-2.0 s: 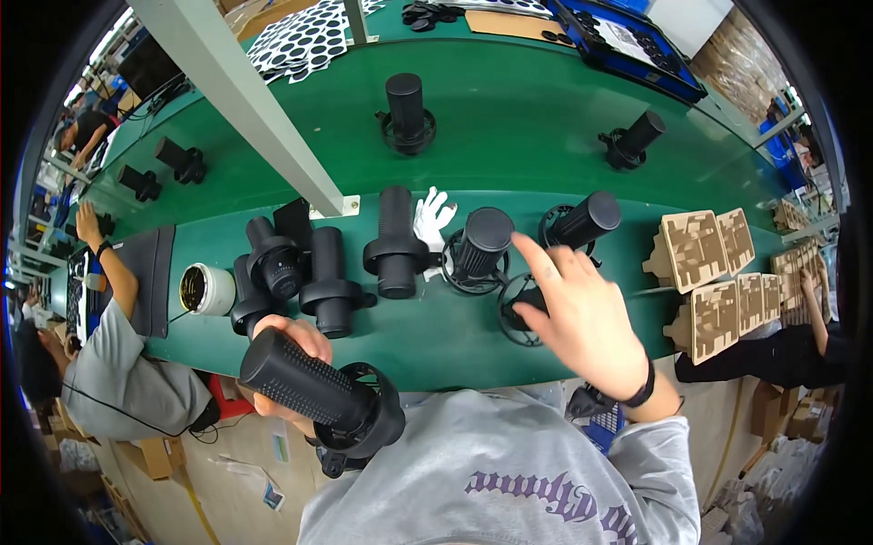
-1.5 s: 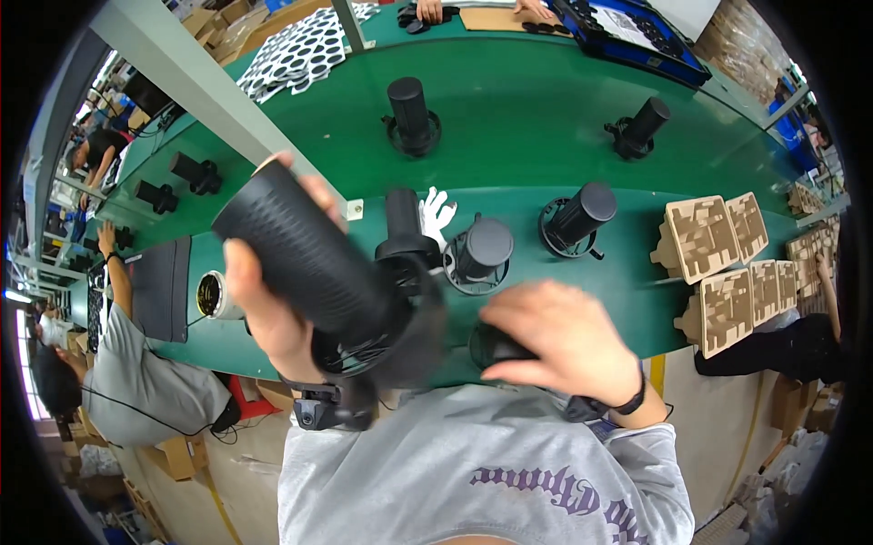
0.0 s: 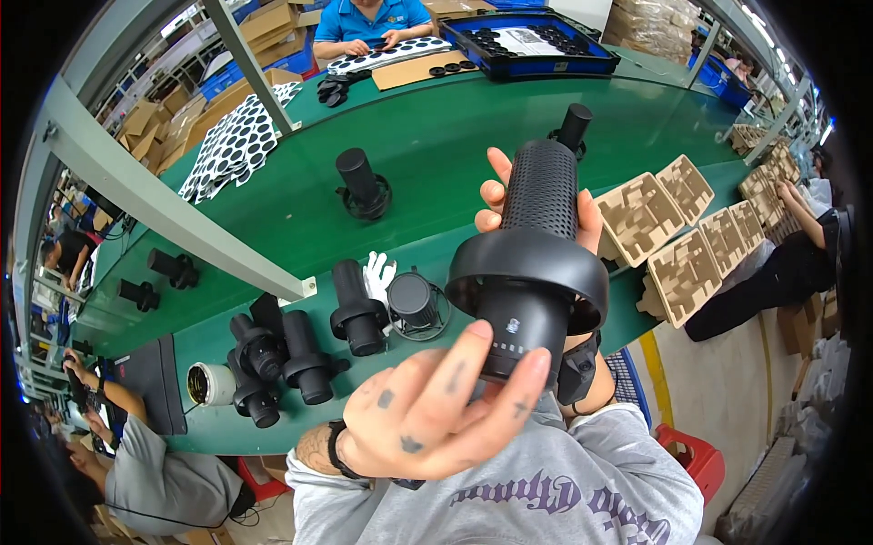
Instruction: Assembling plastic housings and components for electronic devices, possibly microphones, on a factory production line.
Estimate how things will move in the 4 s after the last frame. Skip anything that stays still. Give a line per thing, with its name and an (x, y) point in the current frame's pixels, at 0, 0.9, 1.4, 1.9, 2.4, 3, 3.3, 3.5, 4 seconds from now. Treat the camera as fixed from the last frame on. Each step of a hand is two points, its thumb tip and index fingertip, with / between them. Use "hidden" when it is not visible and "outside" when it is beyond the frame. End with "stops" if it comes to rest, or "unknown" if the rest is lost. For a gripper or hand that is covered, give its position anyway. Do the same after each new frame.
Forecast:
black microphone with shock mount: (529, 259) (550, 295) (576, 301) (590, 288) stops
black microphone with shock mount: hidden (461, 380) (461, 380) (461, 380) (461, 380) (417, 404) (366, 409) stops
black microphone with shock mount: (415, 302) (415, 302) (415, 302) (415, 302) (415, 302) (415, 302) (415, 302) (415, 302) (293, 264)
black microphone with shock mount: (362, 184) (362, 184) (362, 184) (362, 184) (362, 184) (424, 120) (499, 86) (558, 127) (671, 240)
black microphone with shock mount: (572, 132) (572, 132) (572, 132) (591, 140) (514, 162) (477, 151) (564, 172) (627, 237) (677, 385)
left hand: (492, 368)/(529, 349) (525, 403)/(558, 411) (425, 391)/(458, 379) (391, 369)/(401, 342) (410, 363)/(417, 330) (439, 424)/(418, 379) (394, 427)/(354, 376) (414, 376)/(402, 307) (287, 265)/(269, 244)
right hand: (593, 189)/(497, 154) (612, 211)/(558, 181) (559, 313)/(576, 280) (587, 115)/(595, 98) (461, 131)/(397, 119) (443, 116)/(400, 88) (567, 82)/(534, 6) (650, 133)/(614, 14) (756, 296)/(767, 204)

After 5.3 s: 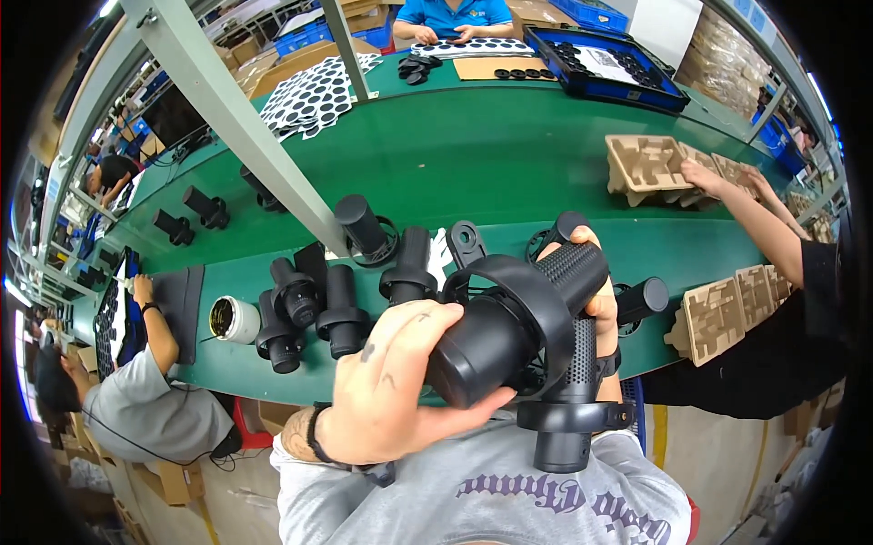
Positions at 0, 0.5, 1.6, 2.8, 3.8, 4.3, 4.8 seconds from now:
black microphone with shock mount: (518, 320) (528, 341) (536, 350) (528, 409) (500, 410) (505, 405) (531, 390)
black microphone with shock mount: (569, 398) (580, 413) (595, 404) (594, 397) (624, 403) (634, 450) (655, 393)
left hand: (477, 396)/(444, 304) (492, 401)/(509, 373) (504, 423)/(543, 428) (485, 477)/(485, 442) (500, 474)/(507, 405) (498, 461)/(504, 410) (510, 444)/(510, 367)
right hand: (594, 304)/(566, 229) (593, 303)/(543, 233) (603, 276)/(531, 252) (574, 392)/(515, 360) (604, 395)/(552, 348) (577, 442)/(538, 419) (644, 342)/(599, 323)

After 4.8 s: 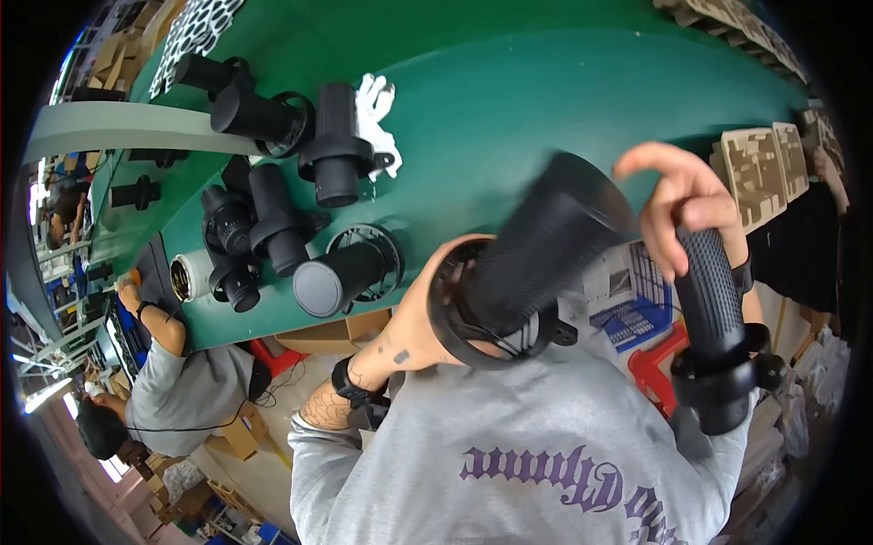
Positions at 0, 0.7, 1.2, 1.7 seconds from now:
black microphone with shock mount: (529, 270) (573, 209) (554, 224) (581, 228)
black microphone with shock mount: (715, 334) (657, 304) (656, 301) (664, 323)
left hand: (501, 362)/(493, 243) (530, 305)/(470, 199) (498, 326)/(543, 323) (523, 391)/(575, 382)
right hand: (700, 228)/(621, 178) (719, 144)/(609, 87) (679, 111)/(558, 69) (676, 110)/(545, 77)

